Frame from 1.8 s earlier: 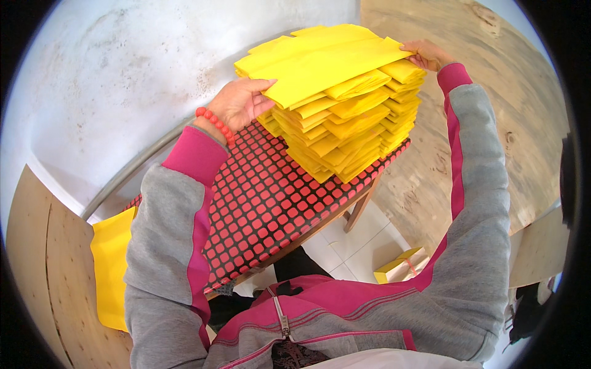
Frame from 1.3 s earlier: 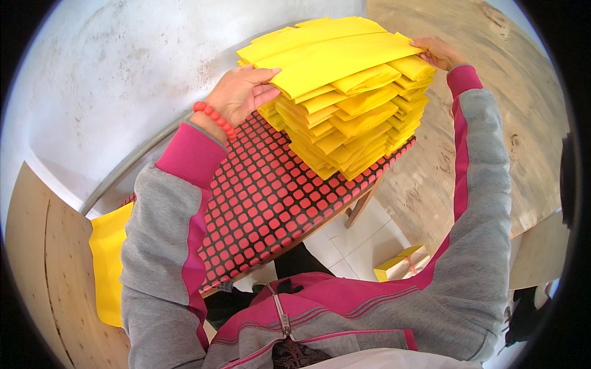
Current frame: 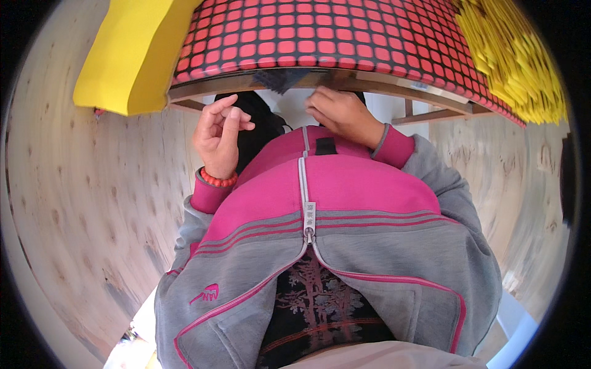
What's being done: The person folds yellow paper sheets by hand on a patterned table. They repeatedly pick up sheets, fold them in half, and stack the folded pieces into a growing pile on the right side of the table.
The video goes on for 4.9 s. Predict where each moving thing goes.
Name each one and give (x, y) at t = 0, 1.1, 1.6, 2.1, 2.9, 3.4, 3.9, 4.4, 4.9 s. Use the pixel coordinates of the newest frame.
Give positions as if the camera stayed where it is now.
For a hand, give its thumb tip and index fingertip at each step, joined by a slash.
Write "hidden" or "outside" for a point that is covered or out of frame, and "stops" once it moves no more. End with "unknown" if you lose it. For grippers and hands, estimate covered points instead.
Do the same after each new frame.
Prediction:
left hand: (233, 111)/(232, 95) (244, 120)/(245, 112) (246, 121)/(249, 114) (250, 130)/(252, 121) (102, 127)/(102, 111) (127, 86)/(130, 73) (114, 78)/(128, 67) stops
right hand: (314, 112)/(312, 105) (284, 77)/(283, 69) (289, 81)/(288, 73) (292, 80)/(293, 73) (245, 147)/(244, 135) (137, 72)/(123, 74) (159, 98)/(138, 91) (152, 97)/(137, 86) (150, 100)/(137, 89)

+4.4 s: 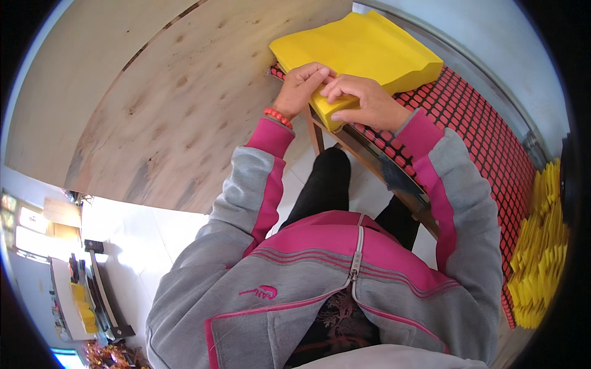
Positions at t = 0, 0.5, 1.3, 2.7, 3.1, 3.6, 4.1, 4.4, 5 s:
bunch of flat yellow paper sheets: (358, 51) (358, 51) (363, 68) (349, 78) (344, 80) stops
left hand: (324, 71)/(334, 77) (323, 71)/(331, 76) (310, 80)/(320, 77) (316, 86)/(315, 83) (314, 95)/(316, 91) (313, 87)/(312, 82) (313, 97)/(318, 93) (314, 99)/(317, 92) (319, 92)/(318, 89)
right hand: (337, 116)/(335, 100) (334, 116)/(334, 101) (339, 111)/(331, 100) (338, 105)/(340, 91) (341, 99)/(341, 93) (336, 102)/(341, 93) (338, 99)/(339, 94) (338, 99)/(340, 93) (336, 101)/(342, 90)

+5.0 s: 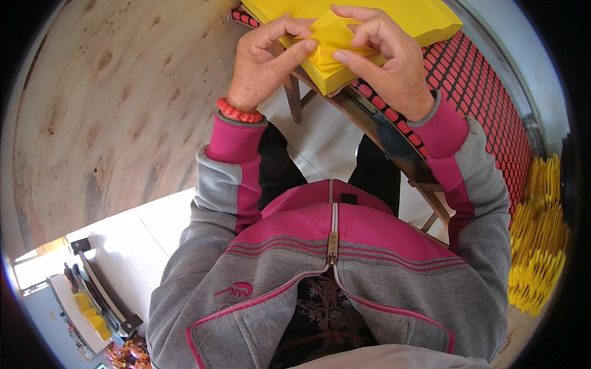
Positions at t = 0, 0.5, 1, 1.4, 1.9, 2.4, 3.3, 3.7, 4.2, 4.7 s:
left hand: (311, 42)/(309, 38) (303, 41)/(304, 35) (302, 39)/(300, 30) (303, 41)/(308, 33) (297, 49)/(311, 38) (300, 36)/(298, 28) (289, 50)/(304, 39) (291, 55)/(307, 43) (292, 48)/(305, 38) (297, 48)/(303, 41)
right hand: (341, 57)/(351, 42) (342, 55)/(347, 48) (342, 56)/(352, 43) (340, 57)/(343, 50) (340, 57)/(345, 49) (341, 56)/(349, 45) (340, 58)/(346, 53) (336, 62)/(348, 54) stops

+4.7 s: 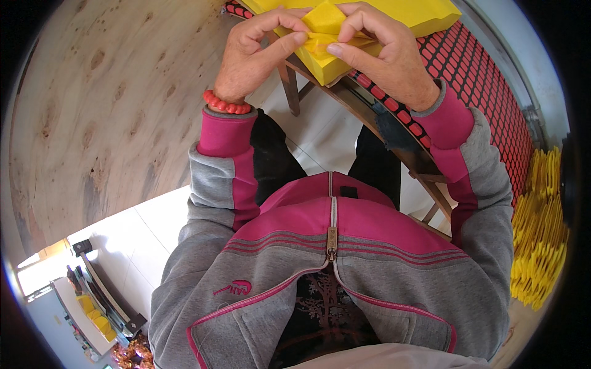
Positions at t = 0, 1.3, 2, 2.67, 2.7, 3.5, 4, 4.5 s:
bunch of flat yellow paper sheets: (331, 14) (314, 44) (353, 4) (352, 3) (352, 2) outside (337, 8) (335, 9)
left hand: (293, 38)/(299, 31) (293, 19)/(284, 19) (298, 34)/(316, 30) (294, 30)/(319, 27) (295, 30)/(320, 27) (295, 36)/(312, 35) (301, 29)/(303, 25) (295, 32)/(299, 29)
right hand: (334, 52)/(348, 45) (377, 182)/(381, 176) (396, 149)/(397, 143) (385, 148)/(392, 137) (390, 120)/(398, 110) (338, 45)/(338, 37) (340, 45)/(343, 25) (339, 46)/(345, 35)

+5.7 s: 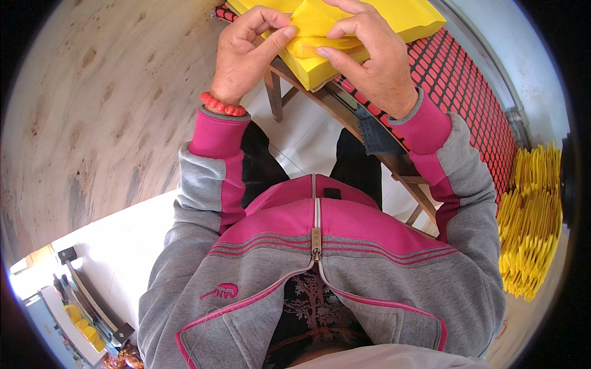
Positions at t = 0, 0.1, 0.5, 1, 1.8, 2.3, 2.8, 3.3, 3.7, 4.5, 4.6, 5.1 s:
bunch of flat yellow paper sheets: (325, 17) (324, 16) (323, 18) (322, 16) (323, 18) (322, 19) (321, 20) (319, 20) (320, 21) (311, 41) (313, 38) (341, 6)
left hand: (283, 34)/(284, 24) (280, 30)/(278, 22) (284, 40)/(291, 35) (281, 29)/(278, 21) (280, 33)/(278, 24) (278, 45)/(290, 38) (286, 44)/(290, 35) (280, 32)/(276, 24) (274, 38)/(281, 33) (277, 24)/(271, 20) (277, 21)/(271, 15) (290, 34)/(300, 37)
right hand: (327, 50)/(337, 34) (327, 50)/(336, 35) (324, 51)/(334, 42) (327, 51)/(337, 37) (326, 51)/(338, 36) (325, 52)/(335, 43) (326, 52)/(338, 42) (324, 54)/(330, 45) (324, 52)/(335, 43) (360, 174)/(365, 163) (351, 190)/(355, 179) (379, 148)/(380, 143)

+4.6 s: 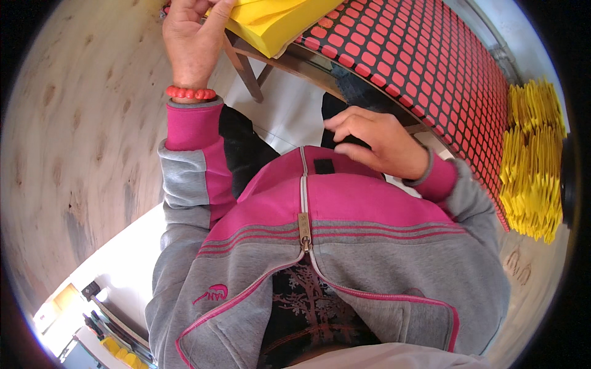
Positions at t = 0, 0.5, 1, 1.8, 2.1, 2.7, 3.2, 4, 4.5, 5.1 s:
bunch of flat yellow paper sheets: (263, 6) outside outside outside outside outside stops
left hand: outside (236, 7)/(248, 7) (229, 5)/outside (227, 7)/outside (231, 13)/(249, 6) (229, 7)/(229, 2) (225, 5)/outside (238, 19)/(243, 7) (243, 21)/(247, 11) (230, 11)/(232, 7)
right hand: (341, 152)/(342, 139) (365, 106)/(365, 100) (345, 67)/(354, 56) (275, 19)/(276, 9) (273, 18)/(277, 8) (276, 13)/outside (271, 15)/(278, 2) (277, 14)/(283, 3) (276, 15)/(283, 2) (277, 6)/outside

